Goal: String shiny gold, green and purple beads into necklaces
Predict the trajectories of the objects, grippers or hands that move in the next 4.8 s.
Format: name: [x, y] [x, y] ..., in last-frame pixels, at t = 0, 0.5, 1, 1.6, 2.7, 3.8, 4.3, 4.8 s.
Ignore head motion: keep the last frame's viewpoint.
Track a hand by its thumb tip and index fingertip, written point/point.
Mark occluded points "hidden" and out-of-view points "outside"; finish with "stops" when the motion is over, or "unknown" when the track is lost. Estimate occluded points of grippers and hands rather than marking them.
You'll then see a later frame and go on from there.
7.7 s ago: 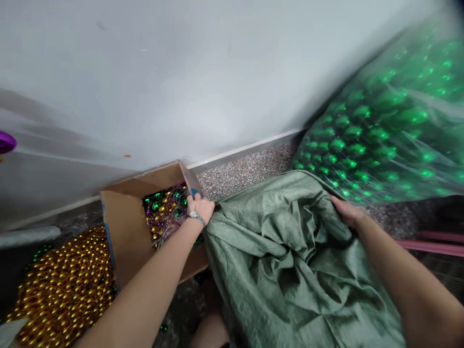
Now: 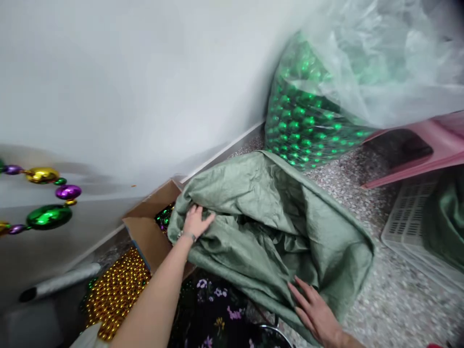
green woven sack: [270, 237] [288, 245] [295, 250] [302, 257] [277, 236] [267, 235] stops
left hand: [215, 218]/[208, 211] [237, 306]/[232, 280] outside outside/[280, 323] [243, 278]/[235, 282] [267, 316]/[274, 292] [275, 323]/[275, 291] unknown
right hand: [297, 308]/[289, 284] outside/[309, 342] unknown

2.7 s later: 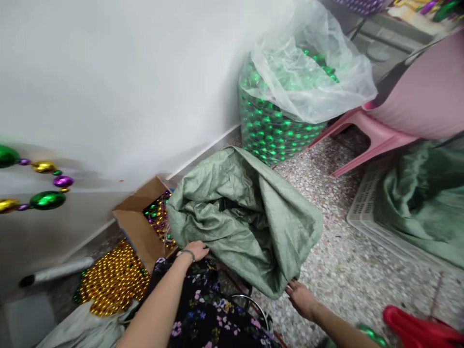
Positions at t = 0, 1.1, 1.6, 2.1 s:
green woven sack: [245, 217] [236, 217] stops
left hand: [210, 249]/[204, 253] [229, 277]/[239, 261] [235, 281]/[239, 260] unknown
right hand: [286, 298]/[286, 292] [322, 218]/[324, 219] [309, 212]/[317, 208] [319, 208]/[318, 208]

